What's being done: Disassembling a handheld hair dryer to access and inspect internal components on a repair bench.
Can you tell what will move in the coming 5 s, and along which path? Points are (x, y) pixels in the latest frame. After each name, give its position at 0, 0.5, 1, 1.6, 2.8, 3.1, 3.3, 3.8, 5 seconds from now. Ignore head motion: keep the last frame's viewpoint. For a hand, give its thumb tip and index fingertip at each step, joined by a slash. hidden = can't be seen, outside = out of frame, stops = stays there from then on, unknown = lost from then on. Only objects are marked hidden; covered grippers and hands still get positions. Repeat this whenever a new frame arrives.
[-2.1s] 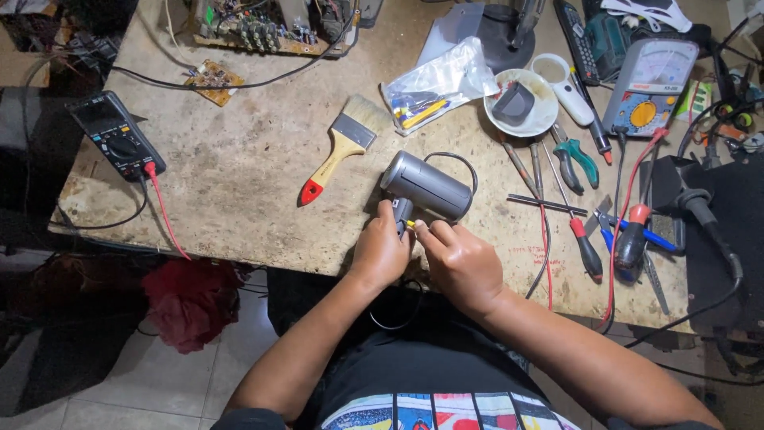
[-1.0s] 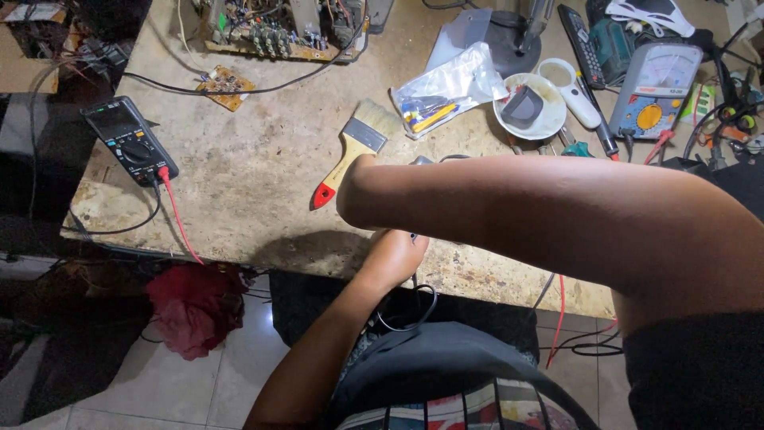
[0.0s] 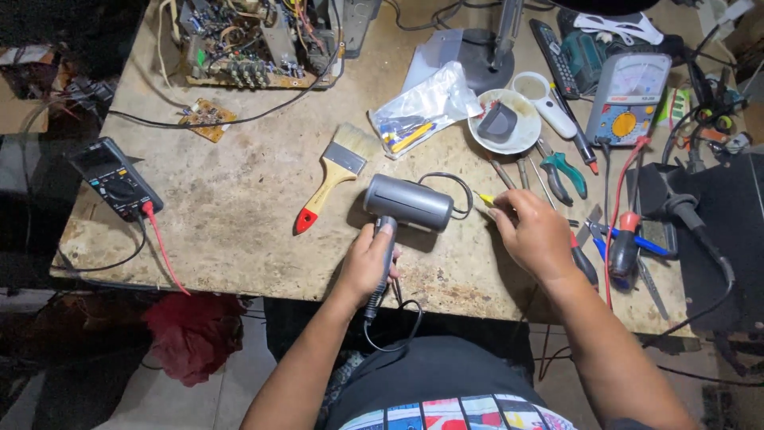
grey handheld hair dryer: (403, 208) (402, 204) (403, 205) (390, 206) (431, 213) (434, 203) (437, 199) (438, 199) (451, 198)
pale green utility knife with yellow tip: (488, 202) (491, 238) (491, 238) (491, 238) (491, 238) hidden hidden hidden hidden
left hand: (387, 227)/(390, 242) (386, 225)/(390, 236) (386, 223)/(388, 234) (394, 226)/(386, 230) (425, 216)/(421, 183) (427, 202)/(421, 180) (436, 186)/(425, 167) (440, 184)/(432, 174) (455, 187)/(444, 177)

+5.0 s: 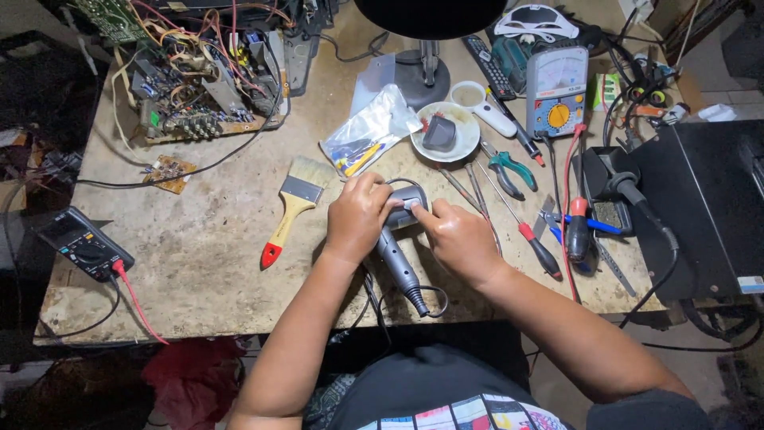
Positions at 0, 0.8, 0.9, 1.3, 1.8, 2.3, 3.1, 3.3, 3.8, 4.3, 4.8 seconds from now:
grey handheld hair dryer: (399, 213) (410, 222) (410, 222) (416, 227) (414, 230) (417, 230) (419, 237) (418, 234) (416, 230) (416, 228) (410, 225)
left hand: (401, 202)/(391, 193) (406, 208)/(398, 208) (407, 209)/(398, 208) (421, 210)/(408, 214) (416, 210)/(405, 215) (415, 214)/(404, 218) (420, 215)/(408, 214) (418, 211)/(406, 209) (412, 207)/(403, 213) (418, 211)/(406, 210) (407, 204)/(398, 209)
right hand: (432, 224)/(417, 210) (438, 219)/(430, 208) (433, 214)/(429, 209) (425, 215)/(428, 208) (425, 213)/(427, 208) (432, 220)/(432, 209) (440, 223)/(435, 215) (433, 219)/(428, 215) (428, 212)/(429, 222) (429, 215)/(430, 223) (464, 231)/(459, 224)

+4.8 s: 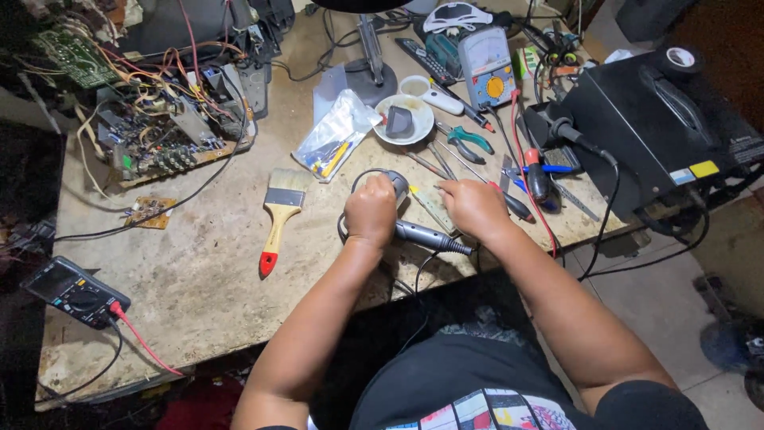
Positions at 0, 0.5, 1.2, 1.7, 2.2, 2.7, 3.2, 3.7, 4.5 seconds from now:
grey handheld hair dryer: (395, 201) (391, 202) (391, 203) (363, 199) (356, 197) (360, 195) (364, 196) (364, 197) (356, 192)
left hand: (388, 182)/(381, 189) (392, 191)/(385, 183) (395, 192)/(374, 188) (345, 183)/(342, 191) (329, 186)/(341, 202) (333, 184)/(344, 207) (336, 185)/(345, 211) (340, 181)/(349, 204) (343, 189)/(324, 200)
right hand: (443, 195)/(438, 193) (405, 207)/(390, 177) (418, 217)/(404, 180) (378, 206)/(371, 165) (367, 197)/(359, 166) (369, 196)/(364, 165) (369, 195)/(365, 165) (370, 206)/(365, 160) (380, 199)/(363, 159)

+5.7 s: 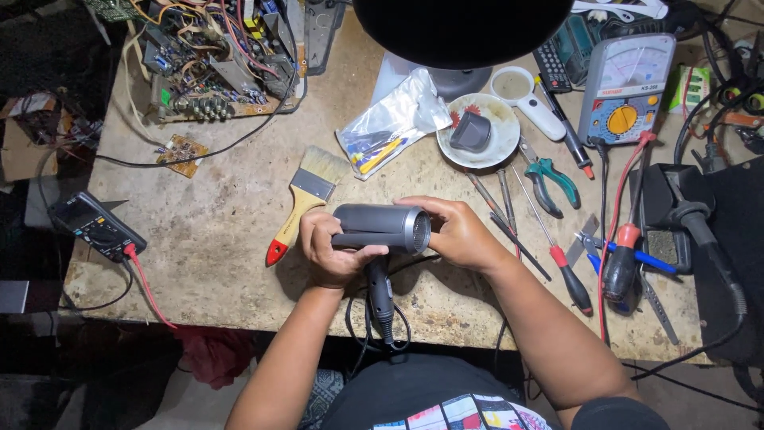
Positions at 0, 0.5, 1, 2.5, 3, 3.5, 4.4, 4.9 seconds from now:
grey handheld hair dryer: (381, 229) (380, 229) (383, 231) (387, 242) (380, 247) (387, 281) (383, 276) (380, 279)
thin black pry stick: (521, 246) (521, 246) (521, 246) hidden (497, 222) (417, 254) (405, 249) hidden
left hand: (386, 249)/(338, 239) (372, 244)/(339, 226) (368, 237)/(352, 221) (412, 249)/(375, 200) (396, 260)/(368, 208) (402, 283)/(373, 227) (404, 304)/(383, 274) (404, 312)/(383, 276)
right hand: (406, 230)/(398, 197) (403, 241)/(404, 199) (404, 250)/(411, 241) (454, 203)/(452, 177) (497, 233)/(502, 222) (424, 257)/(425, 253) (420, 266)/(408, 252) (411, 250)/(401, 246)

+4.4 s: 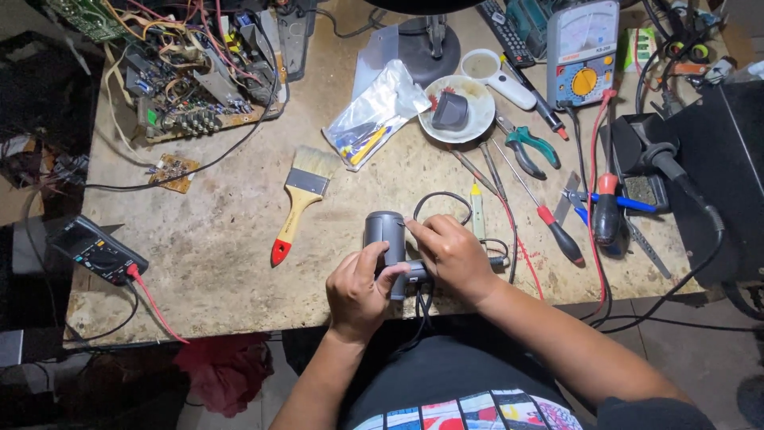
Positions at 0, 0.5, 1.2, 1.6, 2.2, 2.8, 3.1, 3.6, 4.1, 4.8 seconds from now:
grey handheld hair dryer: (387, 248) (385, 251) (381, 252) (382, 249) (377, 248) (372, 269) (363, 265) (364, 248) (354, 245) (381, 261)
left hand: (410, 271)/(387, 247) (412, 279)/(387, 249) (415, 276)/(384, 251) (406, 272)/(353, 214) (399, 276)/(346, 211) (387, 250)/(370, 227) (386, 259)/(363, 233) (397, 260)/(361, 205) (388, 235)/(351, 211) (387, 266)/(369, 214)
right hand: (419, 238)/(406, 227) (410, 222)/(399, 221) (395, 223)/(395, 223) (397, 225)/(391, 220) (389, 223)/(388, 217) (380, 258)/(370, 248) (376, 260)/(370, 255) (387, 247)/(376, 241) (375, 243)/(373, 246) (402, 233)/(390, 233)

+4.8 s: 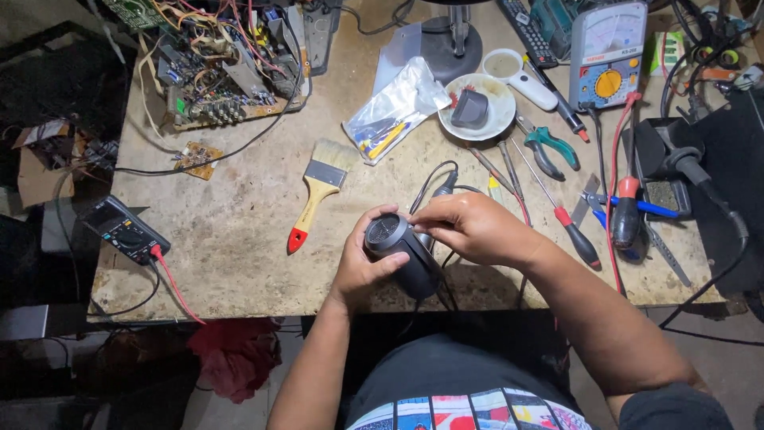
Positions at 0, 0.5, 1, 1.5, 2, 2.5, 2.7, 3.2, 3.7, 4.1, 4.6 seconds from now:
grey handheld hair dryer: (401, 253) (395, 249) (411, 240) (426, 239) (425, 244) (417, 223) (432, 211) (440, 216) (442, 213) (445, 204) (439, 208)
thin black pry stick: hidden (439, 256) hidden hidden hidden (458, 197) (468, 205) (472, 222) (473, 228) (475, 211) (465, 211)
left hand: (407, 259)/(391, 208) (404, 258)/(362, 221) (442, 261)/(402, 211) (436, 255)/(415, 200) (427, 270)/(421, 215) (414, 249)/(389, 180) (436, 239)/(401, 174) (446, 270)/(424, 202) (442, 255)/(428, 213) (440, 237)/(430, 215) (436, 257)/(418, 181)
right hand: (424, 226)/(412, 226) (442, 259)/(438, 254) (432, 235)/(429, 230) (452, 243)/(447, 221) (442, 229)/(436, 222) (436, 192)/(423, 194) (448, 188)/(435, 192) (449, 196)/(444, 205) (451, 198)/(446, 203) (449, 196)/(443, 211) (450, 209)/(437, 209)

